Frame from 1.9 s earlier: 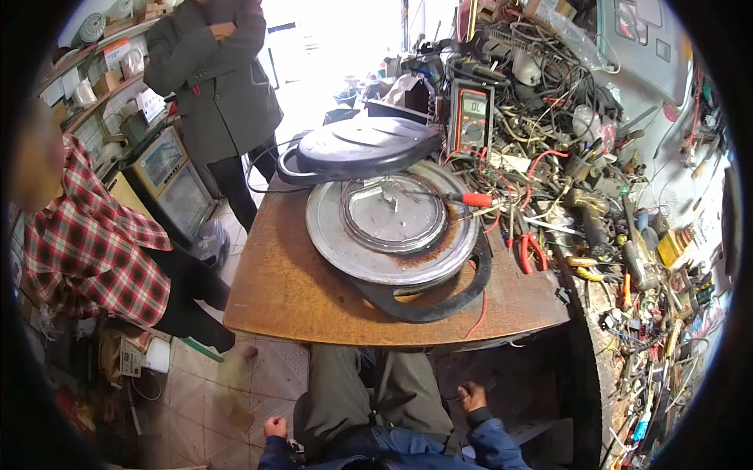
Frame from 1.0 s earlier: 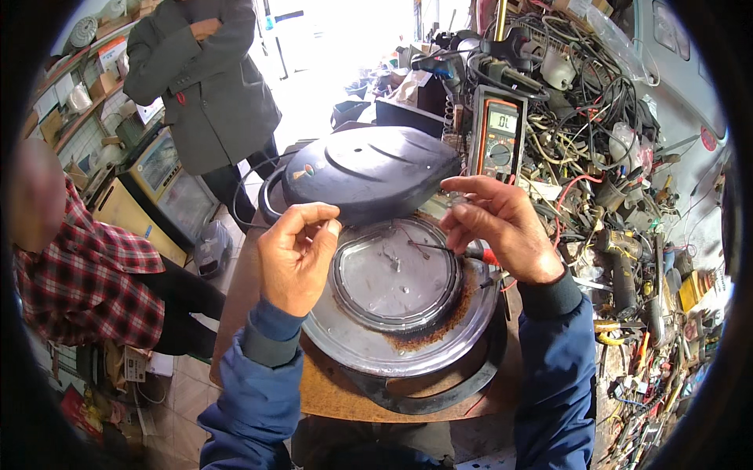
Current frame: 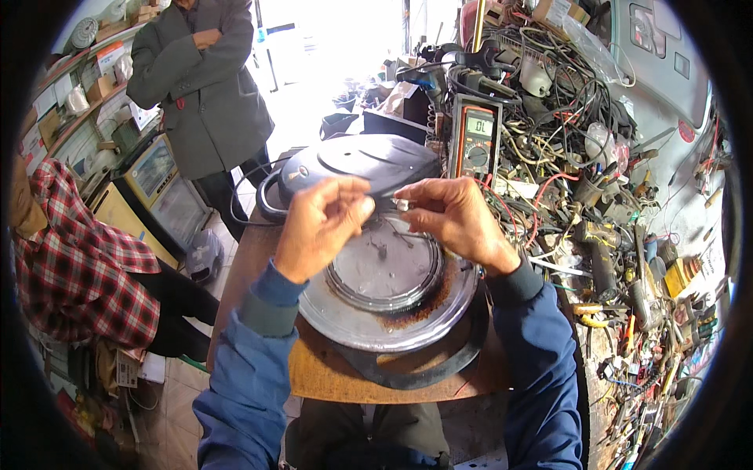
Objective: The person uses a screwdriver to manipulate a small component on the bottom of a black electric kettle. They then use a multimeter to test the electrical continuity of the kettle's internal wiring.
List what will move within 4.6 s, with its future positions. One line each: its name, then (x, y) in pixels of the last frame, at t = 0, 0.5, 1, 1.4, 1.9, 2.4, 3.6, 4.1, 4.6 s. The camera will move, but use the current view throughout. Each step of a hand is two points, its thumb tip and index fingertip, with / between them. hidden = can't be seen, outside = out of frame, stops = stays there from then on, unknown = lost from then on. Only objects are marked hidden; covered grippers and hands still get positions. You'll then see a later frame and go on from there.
small white and metal thermostat: (401, 203) (382, 231) (384, 238) (382, 235) (383, 238) (381, 229) (377, 238) stops
left hand: (369, 206)/(365, 192) (379, 241)/(380, 221) (370, 235)/(376, 225) (373, 243)/(379, 222) (376, 251)/(378, 231) (350, 234)/(355, 219) (348, 238)/(351, 223) (318, 205)/(313, 210) (339, 224)/(338, 222)
right hand: (407, 219)/(397, 201) (392, 243)/(383, 229) (397, 243)/(385, 231) (396, 239)/(384, 231) (392, 243)/(381, 235) (393, 233)/(384, 227) (441, 194)/(436, 183) (577, 211)/(571, 219) (476, 251)/(478, 234)

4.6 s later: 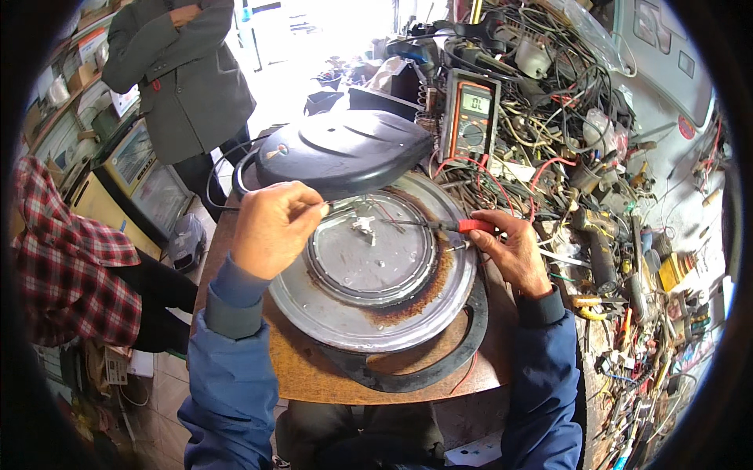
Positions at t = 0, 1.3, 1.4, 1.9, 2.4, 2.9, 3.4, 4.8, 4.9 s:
red and black handled screwdriver: (456, 226) (426, 163) (425, 162) (414, 149) (417, 149) (394, 159) (386, 156) (336, 162) (336, 162)
left hand: (319, 207)/(318, 204) (326, 216)/(322, 212) (326, 218)/(324, 212) (354, 243)/(356, 206) (360, 237)/(359, 215) (359, 234)/(354, 223) (356, 230)/(350, 219) (338, 224)/(334, 215) (338, 226)/(334, 217)
right hand: (471, 236)/(472, 217) (433, 136)/(440, 149) (436, 132)/(442, 146) (468, 106)/(454, 124) (470, 108)/(455, 123) (448, 122)/(437, 128) (417, 139)/(438, 85) (382, 139)/(395, 97) (383, 138)/(396, 97)

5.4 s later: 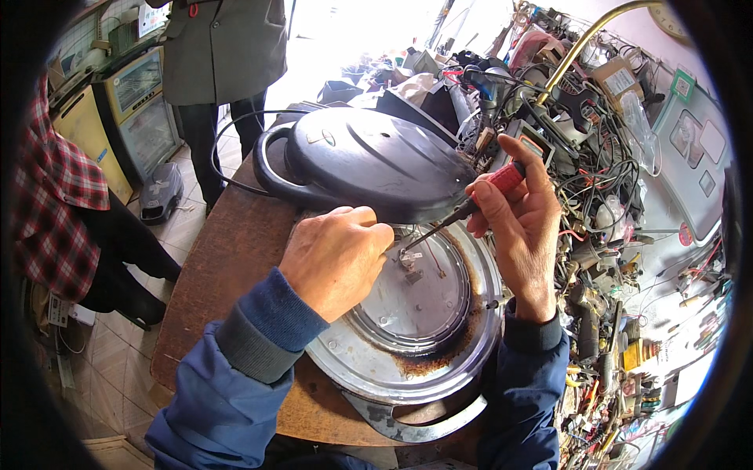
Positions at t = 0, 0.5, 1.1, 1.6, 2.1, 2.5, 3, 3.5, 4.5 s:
red and black handled screwdriver: (468, 207) (463, 208) (459, 205) (455, 203) (453, 200) (452, 202) (454, 202) (463, 186) (455, 199)
left hand: (377, 257)/(375, 246) (385, 266)/(380, 248) (399, 267)/(391, 254) (398, 267)/(390, 256) (399, 264)/(389, 254) (398, 264)/(390, 254) (399, 259)/(393, 251) (399, 251)/(398, 238) (401, 259)/(396, 248)
right hand: (479, 183)/(497, 143) (473, 189)/(492, 140) (469, 202)/(486, 132) (461, 199)/(479, 131) (458, 185)/(472, 134) (458, 179)/(472, 139) (463, 187)/(474, 142) (474, 159)/(485, 121) (464, 179)/(473, 140)

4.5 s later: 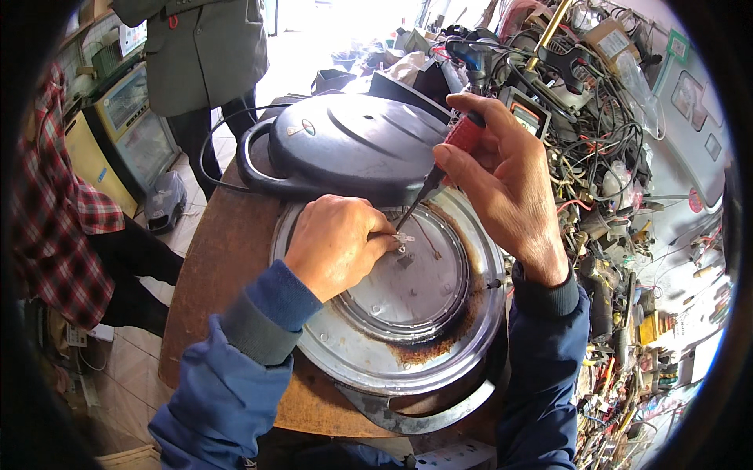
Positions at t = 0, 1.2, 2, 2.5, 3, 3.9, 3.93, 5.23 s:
red and black handled screwdriver: (437, 175) (429, 177) (434, 182) (433, 177) (455, 172) (538, 176) (536, 175) (504, 155)
left hand: (392, 243)/(386, 232) (389, 244)/(386, 231) (389, 242)/(387, 232) (387, 240)/(384, 230) (382, 242)/(384, 229) (380, 248)/(378, 234) (380, 247)/(376, 234) (351, 184)/(363, 169)
right hand: (443, 153)/(450, 111) (434, 146)/(441, 93) (440, 162)/(441, 115) (431, 158)/(443, 103) (462, 147)/(476, 100) (575, 137)/(595, 98) (572, 138)/(593, 98) (546, 135)/(566, 115)

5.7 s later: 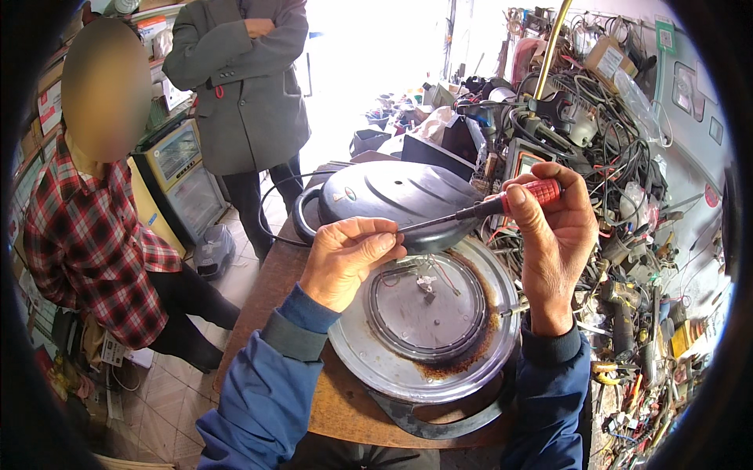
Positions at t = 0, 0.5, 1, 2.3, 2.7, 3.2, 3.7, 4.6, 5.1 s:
red and black handled screwdriver: (486, 208) (480, 211) (479, 214) (490, 210) (491, 219) (479, 235) (471, 239) (463, 247) (457, 248)
left hand: (383, 238)/(391, 227) (380, 234)/(389, 224) (383, 234)/(390, 226) (405, 257)/(407, 226) (396, 258)/(398, 250) (414, 290)/(404, 277) (417, 287)/(406, 274) stops
right hand: (511, 190)/(533, 166) (505, 198)/(525, 169) (502, 200)/(519, 174) (505, 188)/(536, 143) (499, 198)/(529, 144) (482, 213)/(513, 158) (474, 219)/(500, 163) (464, 228)/(487, 171) (458, 231)/(478, 176)

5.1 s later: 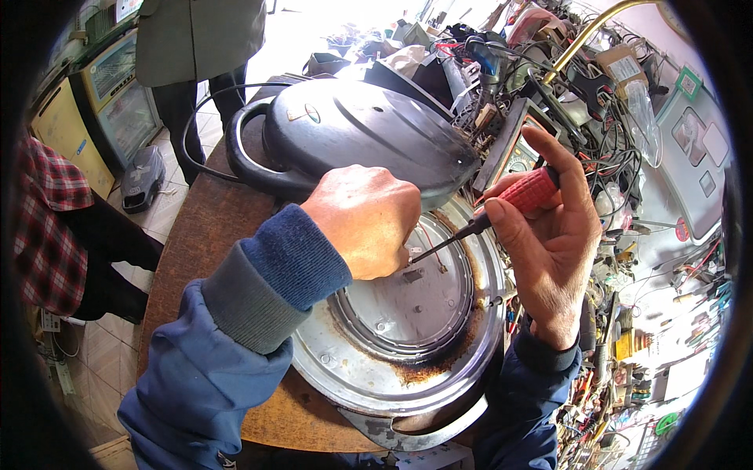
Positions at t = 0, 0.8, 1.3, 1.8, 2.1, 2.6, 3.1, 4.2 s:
left hand: (397, 252)/(387, 235) (397, 251)/(389, 235) (398, 254)/(389, 237) (395, 254)/(385, 239) (396, 253)/(388, 236) (396, 252)/(390, 236) (400, 250)/(394, 228) (447, 248)/(441, 241)
right hand: (491, 202)/(524, 133) (481, 209)/(523, 130) (481, 214)/(519, 132) (504, 216)/(522, 138) (481, 204)/(515, 163) (481, 198)/(515, 147) (474, 204)/(517, 138) (489, 207)/(512, 147)

